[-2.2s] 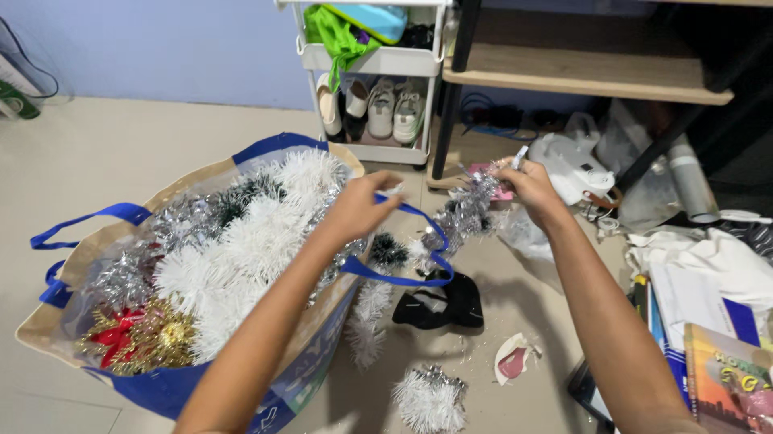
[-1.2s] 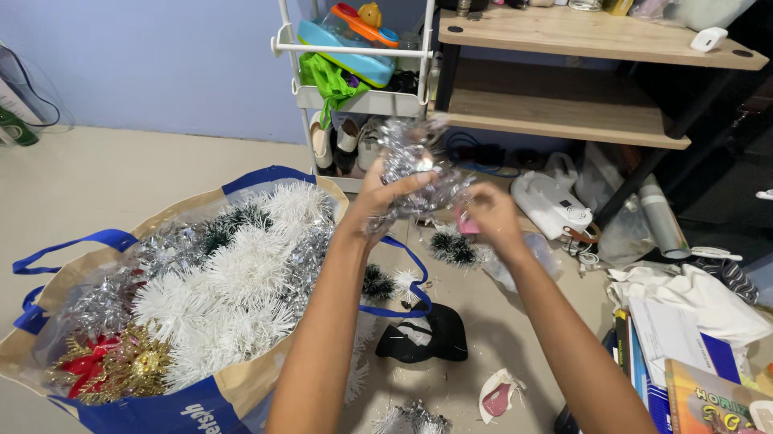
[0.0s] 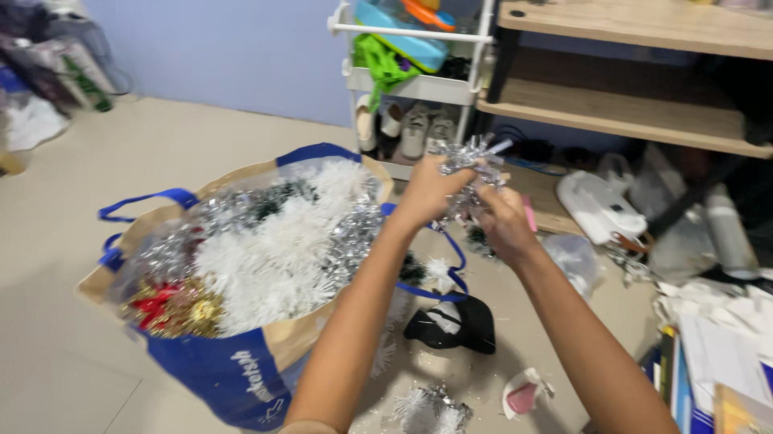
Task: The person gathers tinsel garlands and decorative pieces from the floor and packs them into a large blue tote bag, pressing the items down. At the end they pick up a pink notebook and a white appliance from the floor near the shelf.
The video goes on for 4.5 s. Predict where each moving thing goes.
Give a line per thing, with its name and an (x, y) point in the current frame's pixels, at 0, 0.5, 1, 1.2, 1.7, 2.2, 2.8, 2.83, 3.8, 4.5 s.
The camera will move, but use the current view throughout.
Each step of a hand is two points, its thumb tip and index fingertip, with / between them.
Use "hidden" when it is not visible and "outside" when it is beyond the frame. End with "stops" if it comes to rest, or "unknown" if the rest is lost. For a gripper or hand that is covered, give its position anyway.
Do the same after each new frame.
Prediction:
silver tinsel garland: (469, 177) (425, 186) (168, 260) (166, 266) (162, 275) (151, 268) stops
white tinsel piece: (396, 311) (396, 311) (396, 311) (396, 311) (396, 311) (376, 316) (483, 244) (488, 238) (199, 280) (187, 322)
white and silver tinsel piece: (432, 412) (432, 412) (432, 412) (432, 412) (432, 412) (432, 412) (432, 412) (432, 412) (432, 412) (415, 414)
left hand: (472, 171)/(476, 168) (427, 168)/(426, 169) (177, 241)/(166, 243) (165, 272)/(144, 249) (164, 289)/(154, 290) (221, 263)/(223, 261) (284, 250)/(288, 247) (292, 248)/(295, 246) (190, 292)/(176, 291) (194, 321)/(204, 309)
right hand: (484, 183)/(466, 184) (458, 183)/(451, 168) (465, 201)/(457, 197) (453, 208)/(444, 205) (480, 246)/(479, 248) (393, 320)/(378, 291) (496, 232)/(492, 235) (504, 224)/(500, 227) (377, 327)/(375, 328) (430, 417)/(414, 393)

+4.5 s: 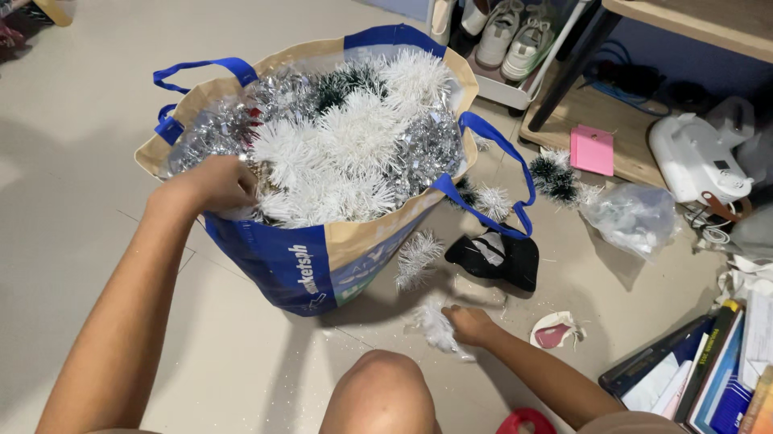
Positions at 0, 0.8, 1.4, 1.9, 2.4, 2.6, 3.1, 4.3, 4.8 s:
white tinsel piece: (242, 207) (201, 172) (201, 172) hidden hidden hidden hidden hidden hidden
white and silver tinsel piece: (440, 328) (343, 188) (272, 180) (282, 202) (246, 198) (246, 198) hidden hidden hidden
white tinsel piece: (418, 259) (418, 259) (418, 259) (406, 293) (308, 167) (230, 85) (258, 90) (263, 115) (263, 115)
small green tinsel piece: (465, 193) (465, 193) (465, 193) (465, 193) (465, 193) hidden hidden (519, 143) (261, 87)
left hand: (246, 207)/(255, 197) (321, 207)/(324, 152) (268, 186)/(255, 167) (294, 210)/(281, 221) (192, 135)/(199, 125) (170, 103)/(175, 88) (281, 120)/(283, 91) (255, 142)/(254, 119) (182, 119)/(178, 87)
right hand: (454, 334)/(442, 311) (383, 194)/(382, 166) (435, 275)/(426, 267) (417, 291)/(409, 281) (336, 179)/(343, 172) (279, 101)/(273, 88) (400, 61)/(354, 33) (512, 146)/(510, 145) (289, 113)/(277, 90)

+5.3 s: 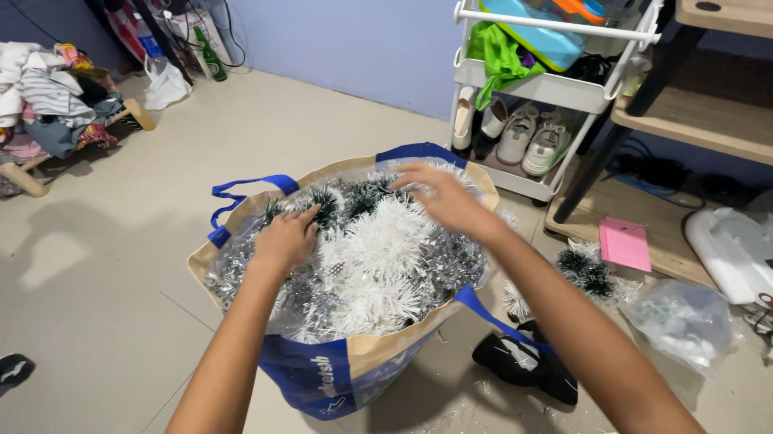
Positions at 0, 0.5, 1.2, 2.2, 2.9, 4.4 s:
small green tinsel piece: (308, 211) (291, 222) (298, 227) (280, 214) stops
small white tinsel pom-pom: (518, 300) (518, 300) (590, 183) (265, 259) hidden hidden
green and white tinsel piece: (586, 270) (586, 270) (586, 270) (586, 270) (586, 270) (493, 236)
left hand: (316, 226)/(318, 204) (284, 261)/(288, 225) (299, 261)/(296, 226) (278, 276)/(277, 273) (438, 227)/(432, 185) (392, 265)/(403, 222)
right hand: (414, 198)/(394, 190) (529, 293)/(538, 283) (582, 187)/(594, 194) (387, 196)/(376, 187) (593, 292)/(591, 293) (500, 253)/(491, 219)

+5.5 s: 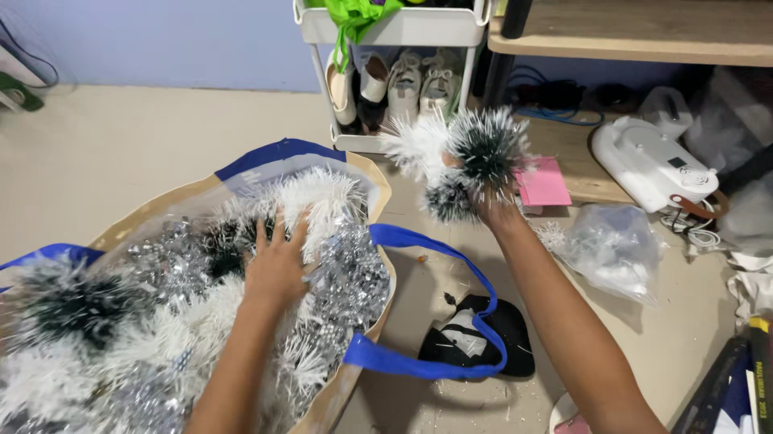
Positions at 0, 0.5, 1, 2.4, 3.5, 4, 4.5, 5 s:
blue and tan tote bag: (199, 307) (199, 307) (199, 307) (242, 342) (239, 348) (255, 331) (251, 316) (238, 313)
green and white tinsel piece: (483, 157) (280, 236) (316, 237) (296, 238) stops
small white tinsel pom-pom: (419, 145) (228, 216) (321, 201) (275, 208) hidden hidden hidden hidden
left hand: (320, 262)/(308, 212) (221, 214)/(184, 164) (352, 253)/(348, 217) (2, 154)/(57, 170) (108, 341)/(91, 289) outside outside/(136, 421) (222, 343)/(204, 330)
right hand: (459, 175)/(466, 149) (319, 259)/(279, 180) (440, 261)/(433, 222) (346, 119)/(343, 115) (210, 270)/(208, 209) (186, 306)/(154, 283) (202, 328)/(185, 304) (201, 234)/(198, 178)

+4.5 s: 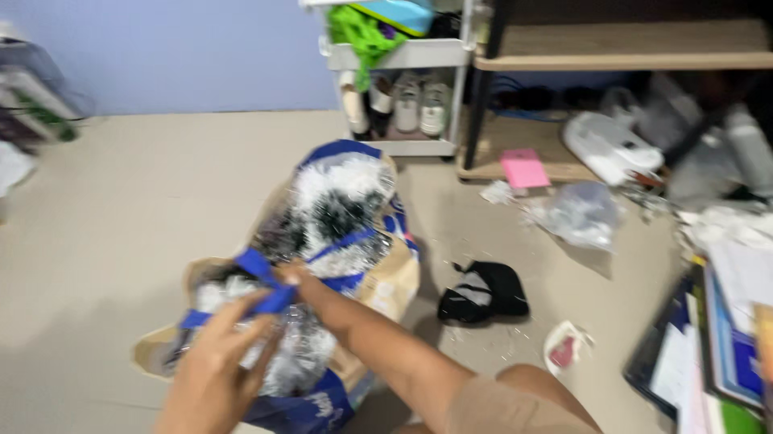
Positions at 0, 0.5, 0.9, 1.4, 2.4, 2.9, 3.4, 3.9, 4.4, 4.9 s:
blue and tan tote bag: (302, 289) (310, 275) (318, 257) (287, 286) (297, 295) (281, 295) (276, 292) (287, 291) (296, 295) (299, 293)
black baseball cap: (483, 295) (483, 295) (483, 295) (483, 295) (483, 295) (485, 292) (493, 268) (515, 317) (512, 325) (512, 325)
left hand: (275, 343)/(273, 324) (322, 273)/(308, 266) (364, 245)/(349, 212) (367, 255)/(357, 218) (244, 272)/(245, 241) (68, 302)/(76, 312) (136, 300)/(131, 304) (176, 328)/(170, 331) (154, 220)/(141, 221) (292, 203)/(311, 211)
right hand: (264, 300)/(248, 282) (296, 204)/(289, 167) (373, 170)/(368, 156) (393, 162)/(388, 152) (367, 241)/(338, 218) (493, 273)/(486, 276) (508, 239)/(508, 230) (510, 280)/(527, 262) (452, 315)/(453, 311) (335, 188)/(343, 197)

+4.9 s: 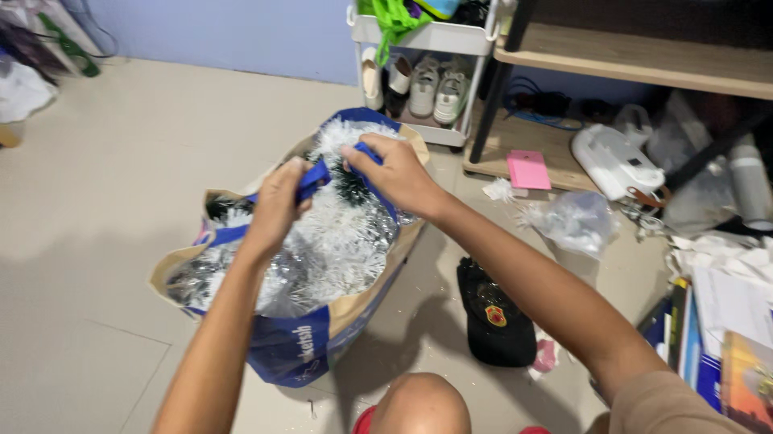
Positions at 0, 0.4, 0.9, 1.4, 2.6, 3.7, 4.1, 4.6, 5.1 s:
left hand: (302, 163)/(319, 175) (322, 174)/(329, 178) (334, 201)/(328, 186) (318, 232)/(341, 206) (259, 180)/(252, 189) (233, 149)/(251, 171) (278, 174)/(303, 187) (267, 167)/(290, 173) (248, 179)/(263, 176)
right hand: (346, 154)/(352, 165) (285, 197)/(299, 180) (330, 159)/(332, 182) (313, 187)/(333, 216) (328, 247)/(329, 242) (336, 292)/(341, 305) (348, 193)/(338, 204) (283, 212)/(298, 193) (276, 183)/(276, 199)

